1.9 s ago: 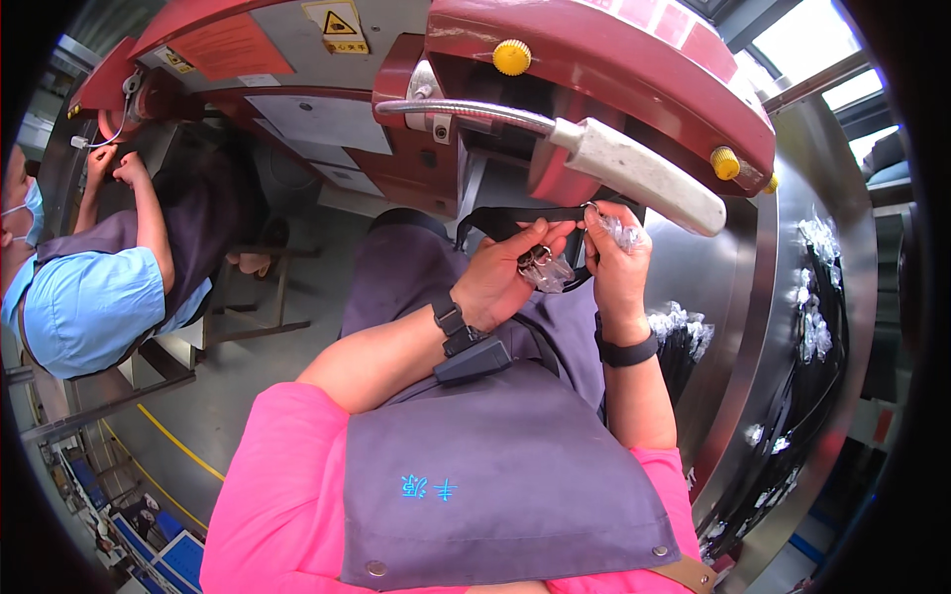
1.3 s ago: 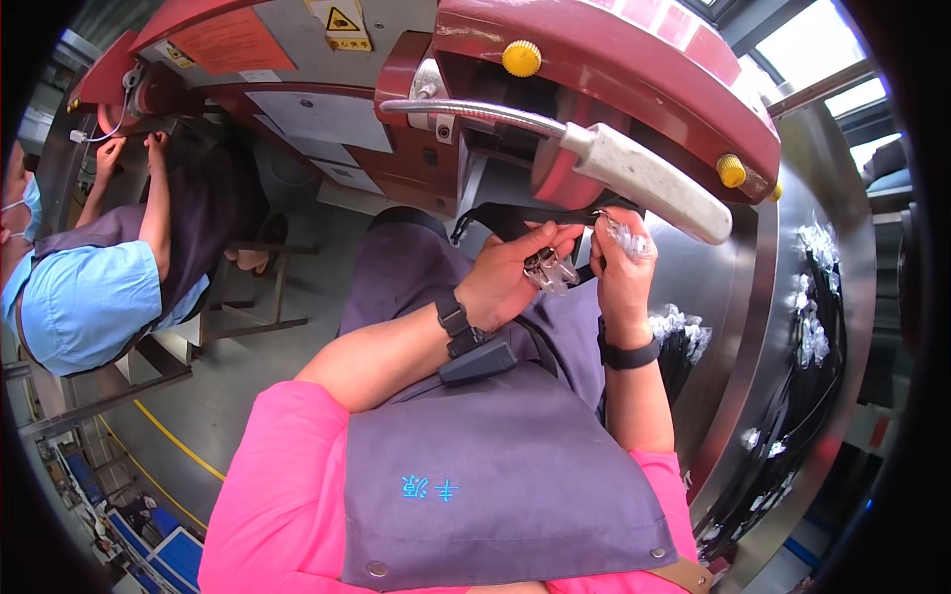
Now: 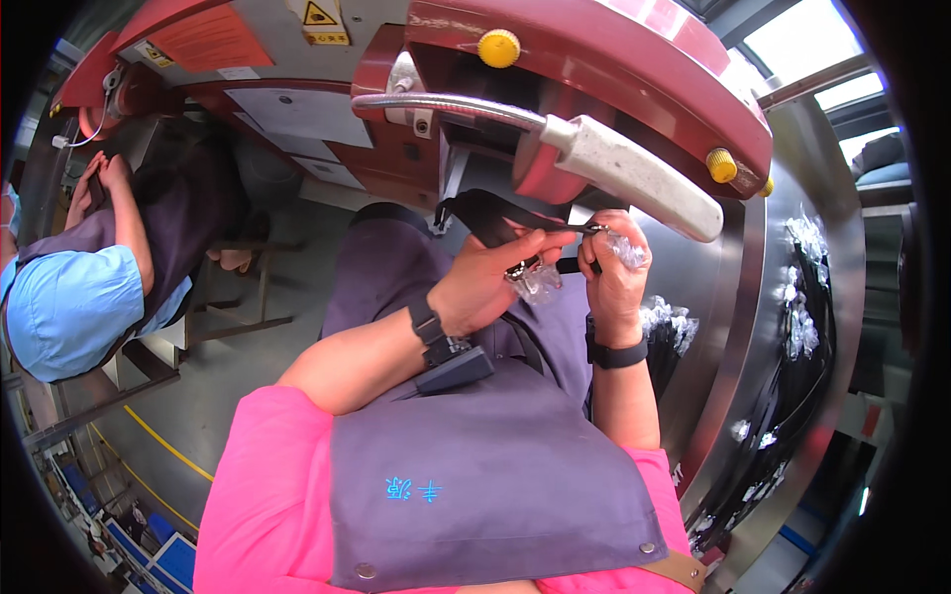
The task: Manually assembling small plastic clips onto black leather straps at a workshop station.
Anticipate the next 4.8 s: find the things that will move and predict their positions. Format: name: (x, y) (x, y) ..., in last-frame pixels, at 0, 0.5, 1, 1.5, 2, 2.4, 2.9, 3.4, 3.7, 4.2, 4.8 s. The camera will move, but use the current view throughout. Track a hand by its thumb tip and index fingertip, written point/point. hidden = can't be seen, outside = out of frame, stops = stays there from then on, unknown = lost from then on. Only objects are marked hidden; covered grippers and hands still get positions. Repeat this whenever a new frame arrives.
bunch of black leather straps with plastic-wrapped clasps: (535, 221) (540, 228) (531, 211) (530, 207) (530, 242) (531, 244) (544, 258) (531, 287) (515, 256) (532, 224) (528, 209)
left hand: (538, 232)/(550, 220) (521, 227)/(533, 224) (509, 213)/(525, 218) (515, 209)/(525, 217) (522, 238)/(532, 237) (521, 245)/(524, 232) (530, 250)/(542, 251) (514, 233)/(540, 239) (512, 236)/(537, 237) (524, 227)/(539, 224) unknown
right hand: (598, 234)/(599, 223) (591, 240)/(590, 231) (580, 207)/(578, 203) (585, 204)/(584, 197) (564, 280)/(558, 264) (584, 268)/(589, 256) (596, 248)/(608, 259) (602, 251)/(592, 246) (534, 281)/(535, 278) (574, 232)/(573, 227) (578, 204)/(573, 201)

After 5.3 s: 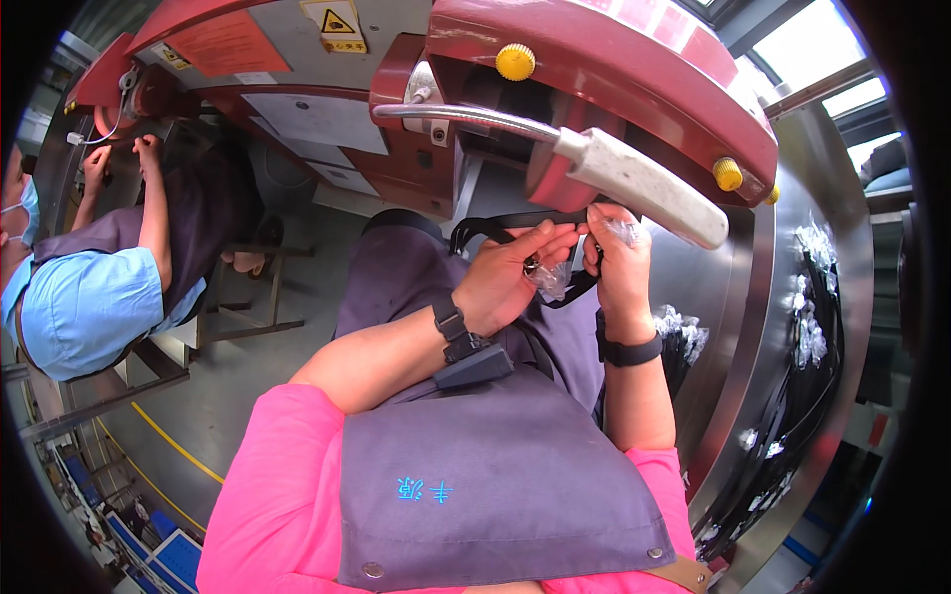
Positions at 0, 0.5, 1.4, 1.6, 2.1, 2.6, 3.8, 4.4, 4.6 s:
bunch of black leather straps with plastic-wrapped clasps: (541, 218) (541, 219) (546, 222) (545, 220) (544, 217) (553, 247) (539, 220) stops
left hand: (544, 221)/(562, 224) (540, 223)/(557, 224) (545, 227)/(561, 230) (543, 225)/(556, 227) (547, 222)/(565, 225) (546, 241)/(557, 245) (537, 221)/(553, 226) (546, 222)/(564, 226) (545, 224)/(557, 231)
right hand: (594, 212)/(588, 210) (589, 211)/(584, 212) (597, 222)/(593, 216) (592, 218)/(590, 213) (599, 219)/(597, 211) (580, 274)/(580, 252) (586, 213)/(589, 208) (600, 214)/(599, 209) (599, 219)/(599, 213)

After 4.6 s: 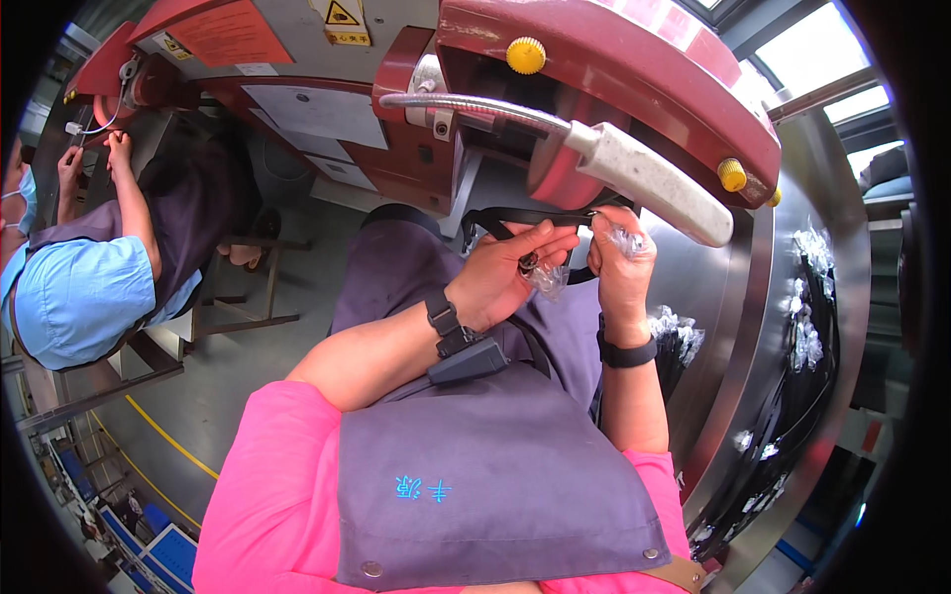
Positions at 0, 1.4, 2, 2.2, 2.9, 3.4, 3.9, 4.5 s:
bunch of black leather straps with plastic-wrapped clasps: (544, 217) (548, 242) (547, 242) (544, 232) (542, 213) (554, 242) (571, 283) (528, 258)
left hand: (544, 221)/(556, 228) (546, 247)/(562, 237) (532, 236)/(543, 234) (533, 231)/(543, 232) (526, 216)/(534, 222) (561, 244)/(575, 252) (523, 237)/(536, 255) (521, 239)/(537, 239)
right hand: (598, 217)/(598, 211) (606, 257)/(607, 246) (589, 262)/(600, 249) (587, 251)/(594, 242) (587, 212)/(588, 208) (623, 228)/(635, 239) (662, 240)/(660, 230) (543, 272)/(547, 268)

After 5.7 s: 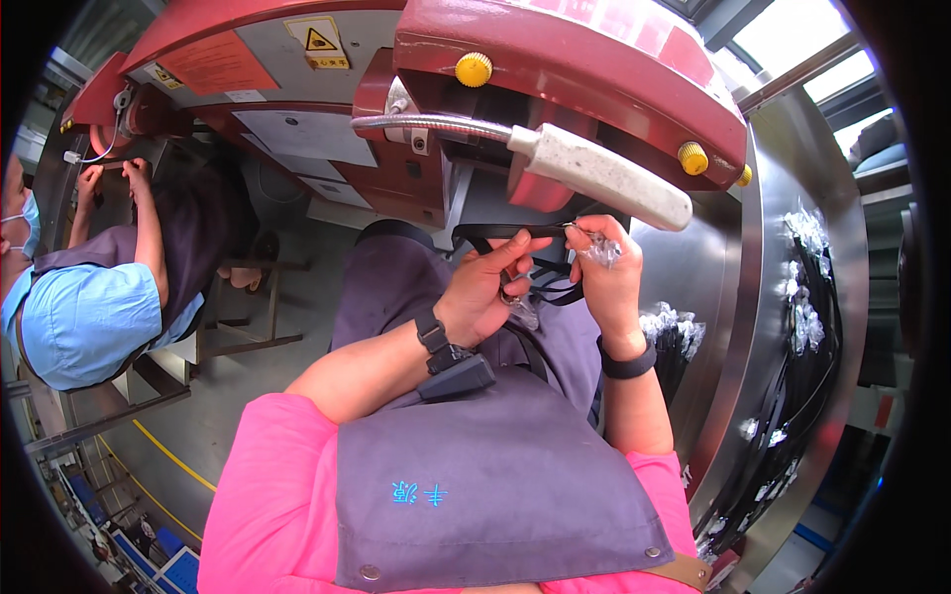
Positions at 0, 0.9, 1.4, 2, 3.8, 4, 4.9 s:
right hand: (571, 232)/(575, 230) (569, 211)/(567, 215) (576, 211)/(576, 210) (573, 217)/(573, 214) (577, 238)/(584, 235) (578, 227)/(579, 227) (572, 209)/(570, 209)

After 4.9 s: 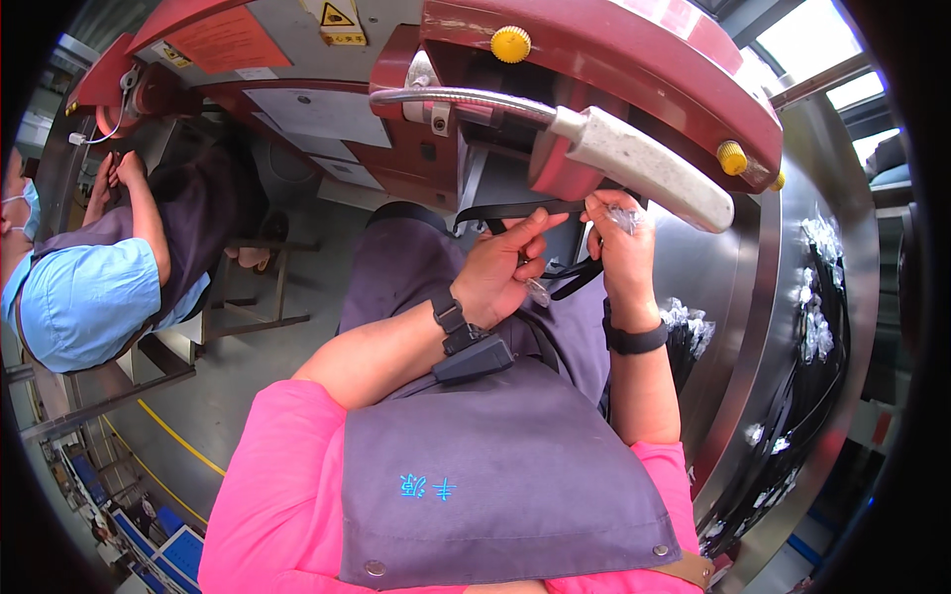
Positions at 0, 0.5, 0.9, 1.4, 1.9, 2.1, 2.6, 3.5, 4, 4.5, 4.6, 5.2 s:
bunch of black leather straps with plastic-wrapped clasps: (541, 208) (546, 210) (541, 208) (543, 207) (540, 205) (546, 207) (556, 252) (565, 254) (574, 269) (544, 244) (543, 240) (552, 217)
left hand: (539, 211)/(544, 220) (543, 212)/(556, 221) (538, 211)/(544, 219) (539, 209)/(552, 217) (537, 207)/(549, 216) (548, 208)/(560, 219) (540, 228)/(553, 239) (538, 233)/(551, 242) (519, 242)/(532, 260) (531, 236)/(540, 224) (532, 237)/(542, 224) (538, 220)/(555, 219)
right hand: (592, 198)/(590, 197) (599, 208)/(600, 204) (592, 204)/(593, 199) (594, 203)/(594, 200) (591, 199)/(592, 197) (603, 203)/(604, 198) (578, 268)/(587, 248) (603, 241)/(623, 249) (655, 230)/(667, 227) (563, 257)/(566, 234) (562, 253)/(567, 233) (594, 218)/(595, 216)

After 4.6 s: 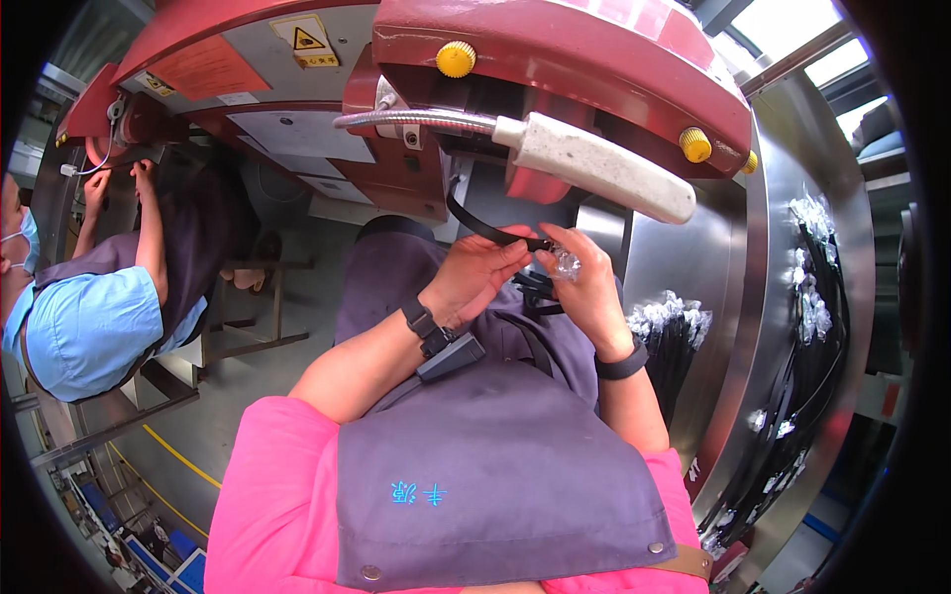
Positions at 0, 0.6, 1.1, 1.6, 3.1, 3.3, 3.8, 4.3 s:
bunch of black leather straps with plastic-wrapped clasps: (526, 245) (532, 221) (527, 215) (527, 213) (543, 250) (543, 252) (532, 220) (524, 210)
left hand: (515, 242)/(524, 228) (519, 225)/(535, 223) (517, 220)/(533, 220) (523, 219)/(540, 219) (527, 248)/(541, 232) (528, 252)/(542, 237) (519, 223)/(532, 224) (516, 216)/(531, 218)
right hand: (545, 256)/(549, 236) (573, 219)/(575, 217) (568, 205)/(569, 204) (573, 202)/(576, 199) (582, 250)/(589, 240) (582, 254)/(588, 244) (573, 220)/(573, 217) (567, 204)/(568, 201)

